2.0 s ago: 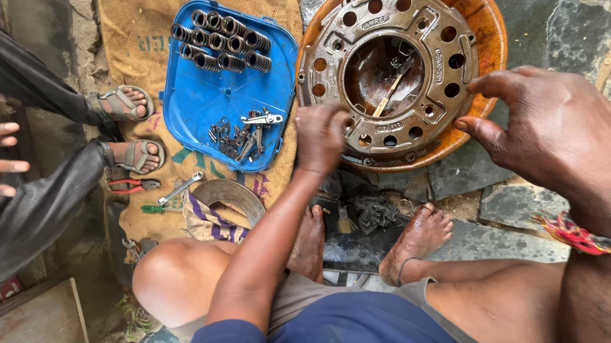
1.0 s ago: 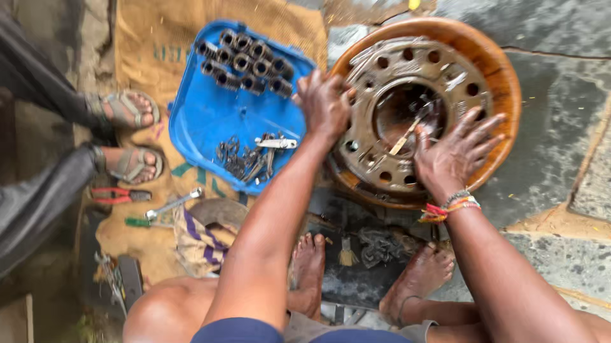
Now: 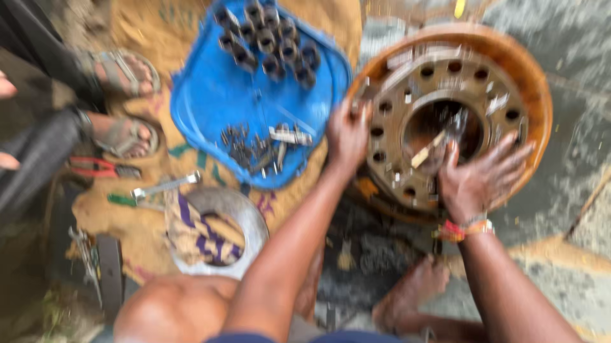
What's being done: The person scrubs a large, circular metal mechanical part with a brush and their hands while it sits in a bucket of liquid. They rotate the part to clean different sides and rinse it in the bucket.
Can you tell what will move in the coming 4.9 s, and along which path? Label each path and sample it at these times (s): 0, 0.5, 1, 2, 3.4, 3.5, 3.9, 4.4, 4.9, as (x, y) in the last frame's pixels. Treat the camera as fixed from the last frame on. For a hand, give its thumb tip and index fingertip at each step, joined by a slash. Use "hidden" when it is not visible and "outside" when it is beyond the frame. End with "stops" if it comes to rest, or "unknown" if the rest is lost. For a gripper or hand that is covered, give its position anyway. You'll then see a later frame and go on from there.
round metal clutch cover: (441, 130) (440, 135) (444, 139) (443, 148) (427, 125) (427, 125) (427, 125) (432, 122) (438, 121)
orange-brown sandpaper piece: (357, 109) (349, 145) (360, 111) (342, 157) (472, 239) (439, 225) (360, 190) (364, 180) (373, 185)
crumpled dark brown sandpaper scrap: hidden hidden hidden hidden (463, 288) (491, 286) (519, 237) (518, 206) (545, 215)
left hand: (366, 108)/(365, 108) (361, 136)/(362, 139) (366, 123)/(366, 123) (354, 147)/(347, 155) (459, 247)/(464, 234) (449, 224)/(448, 206) (353, 135)/(353, 131) (355, 145)/(346, 155) (373, 148)/(375, 148)
right hand: (452, 145)/(523, 134) (451, 148)/(521, 140) (452, 155)/(522, 147) (456, 160)/(528, 152) (491, 247)/(485, 234) (522, 249)/(516, 235) (529, 218)/(523, 214) (522, 198)/(532, 198) (468, 141)/(559, 116)

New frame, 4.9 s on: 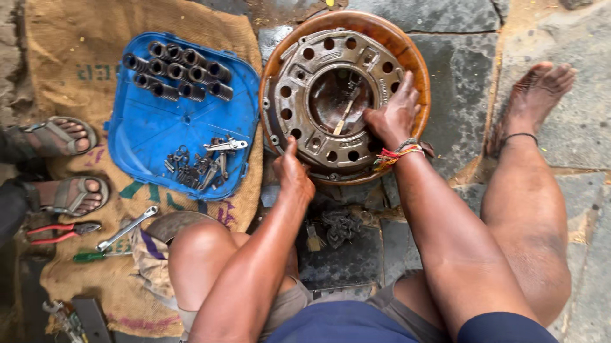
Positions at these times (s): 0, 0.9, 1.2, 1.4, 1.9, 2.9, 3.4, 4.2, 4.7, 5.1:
round metal clutch cover: (338, 103) (317, 84) (322, 83) (325, 88) (330, 79) (338, 79) (323, 78) (316, 94) (311, 97) (313, 121)
dark wet scrubbing rag: hidden (383, 123) (383, 123) (383, 123) (383, 123) (387, 87) (371, 115) (322, 9) (317, 9) (297, 22)
orange-brown sandpaper piece: (305, 169) (297, 99) (309, 92) hidden hidden hidden (290, 53) (281, 56) (287, 66) (290, 69)
left hand: (290, 136)/(298, 139) (332, 93)/(286, 60) (343, 94)/(304, 59) (350, 95)/(322, 65) (335, 77)/(321, 31) (340, 86)/(329, 34) (293, 67)/(287, 69) (294, 62)/(286, 58) (290, 72)/(300, 50) (303, 82)/(313, 50)
right hand: (363, 110)/(415, 70) (337, 123)/(341, 119) (338, 125)/(332, 126) (337, 129)/(330, 129) (342, 128)/(333, 130) (371, 131)/(371, 110) (380, 117)/(372, 110) (340, 20)/(329, 11) (329, 34)/(324, 24) (319, 55)/(317, 42)

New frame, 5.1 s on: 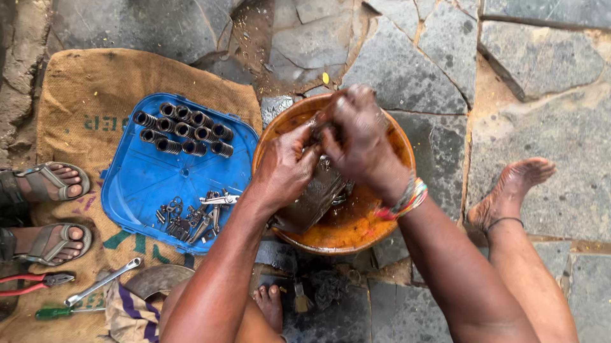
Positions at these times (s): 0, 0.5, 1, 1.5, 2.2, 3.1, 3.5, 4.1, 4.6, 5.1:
round metal clutch cover: (317, 181) (320, 166) (326, 165) (326, 153) (332, 156) (332, 159) (336, 155) (332, 155) (339, 160) (328, 161)
dark wet scrubbing rag: (329, 112) (369, 110) (378, 112) (400, 159) (382, 93) (386, 117) (394, 146) (387, 142) (389, 150) (380, 181)
orange-brown sandpaper piece: (304, 137) (306, 140) (307, 145) (309, 132) (311, 138) (310, 136) (309, 140) (306, 138) (320, 140) (306, 139)
left hand: (315, 149)/(324, 122) (309, 150)/(320, 125) (309, 146)/(318, 126) (307, 133)/(318, 105) (309, 137)/(320, 116) (308, 138)/(321, 115) (307, 133)/(320, 116) (304, 136)/(314, 103) (319, 145)/(331, 106) (308, 138)/(318, 113)
right hand: (333, 130)/(334, 120) (375, 118)/(367, 109) (382, 122)/(378, 115) (411, 157)/(409, 150) (382, 101)/(379, 92) (386, 129)/(381, 113) (384, 143)/(395, 131) (386, 126)/(382, 129) (386, 145)/(390, 137) (385, 164)/(379, 159)

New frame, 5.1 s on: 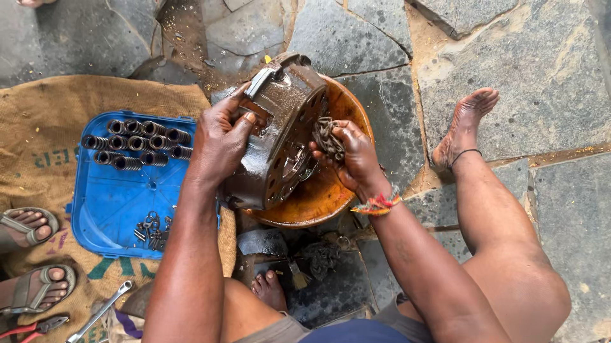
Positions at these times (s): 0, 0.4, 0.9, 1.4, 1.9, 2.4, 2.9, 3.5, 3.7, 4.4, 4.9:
round metal clutch cover: (279, 133) (279, 140) (281, 142) (284, 137) (275, 139) (279, 139) (290, 130) (296, 107) (295, 108) (296, 113) (290, 112)
dark wet scrubbing rag: (328, 138) (318, 132) (305, 157) (323, 131) hidden hidden hidden hidden hidden hidden hidden
orange-brown sandpaper piece: (252, 116) (263, 122) hidden hidden hidden hidden hidden hidden hidden hidden hidden
left hand: (253, 115)/(257, 89) (262, 125)/(270, 86) (268, 118)/(272, 107) (266, 114)/(258, 122) (251, 123)/(248, 118) (253, 118)/(246, 122) (270, 117)/(259, 114) (281, 79)/(262, 86) (275, 74)/(256, 84) (251, 77)/(241, 88) (251, 83)/(241, 92)
right hand: (334, 124)/(328, 122) (313, 127)/(316, 123) (308, 151)/(306, 144) (328, 136)/(328, 136) (284, 162)/(259, 140) (347, 161)/(345, 158) (331, 178)/(325, 175) (316, 187)/(313, 182) (326, 169)/(324, 162) (336, 183)/(333, 183) (338, 167)/(335, 166)

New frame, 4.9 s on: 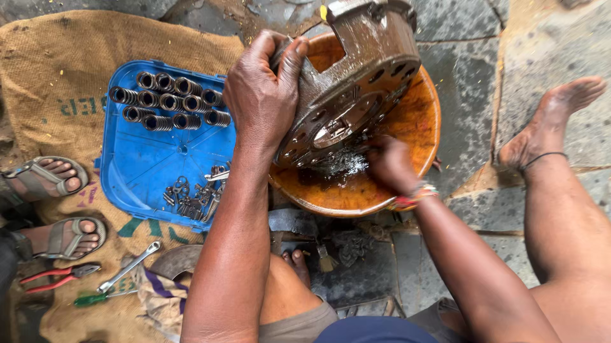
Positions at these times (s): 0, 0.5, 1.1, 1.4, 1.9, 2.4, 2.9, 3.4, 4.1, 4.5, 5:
round metal clutch cover: (346, 84) (333, 89) (329, 86) (345, 86) (357, 75) (361, 69) (353, 72) (349, 85) (340, 83) (348, 77) (349, 83)
dark wet scrubbing rag: hidden (353, 100) (321, 13) (353, 52) (314, 86) (303, 98) (294, 110) (314, 100) (368, 72) (414, 38) (381, 100)
left hand: (305, 41)/(288, 51) (316, 53)/(296, 70) (293, 65)/(277, 31) (309, 61)/(307, 33) (306, 41)/(311, 49) (315, 46)/(321, 42) (307, 59)/(323, 44) (322, 57)/(329, 48) (305, 45)/(311, 41) (305, 45)/(308, 47) (296, 44)/(299, 46)
right hand: (372, 151)/(369, 149) (364, 67)/(350, 74) (323, 15)/(326, 12) (335, 86)/(337, 38) (313, 93)/(306, 88) (295, 118)/(283, 103) (288, 137)/(285, 125) (316, 127)/(302, 110) (369, 89)/(361, 84) (390, 77)/(406, 58) (373, 100)/(382, 87)

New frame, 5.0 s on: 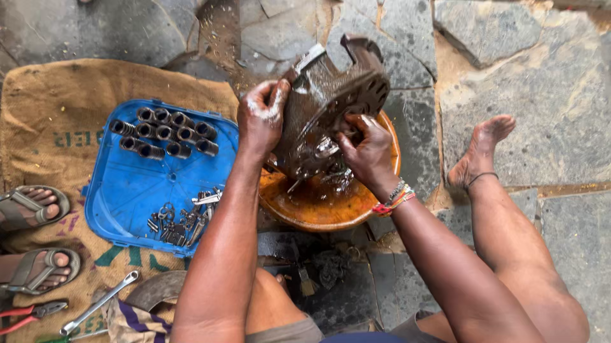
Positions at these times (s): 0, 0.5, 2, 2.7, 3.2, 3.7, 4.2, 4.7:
round metal clutch cover: (327, 112) (331, 111) (337, 102) (340, 100) (323, 108) (321, 108) (327, 108) (329, 106)
dark wet scrubbing rag: (351, 126) (361, 168) hidden (377, 160) (323, 63) (346, 46) (346, 50) (308, 60)
left hand: (287, 83)/(288, 86) (295, 85)/(292, 89) (297, 82)/(293, 89) (309, 86)/(301, 66) (306, 87)/(298, 79) (302, 94)/(297, 73) (310, 105)/(300, 94) (302, 101)/(289, 99)
right hand: (345, 126)/(351, 117) (359, 171)/(364, 164) (344, 175)/(347, 164) (395, 148)/(373, 143) (308, 54)/(319, 48) (331, 50)/(341, 51) (334, 53)/(337, 48) (297, 46)/(299, 58)

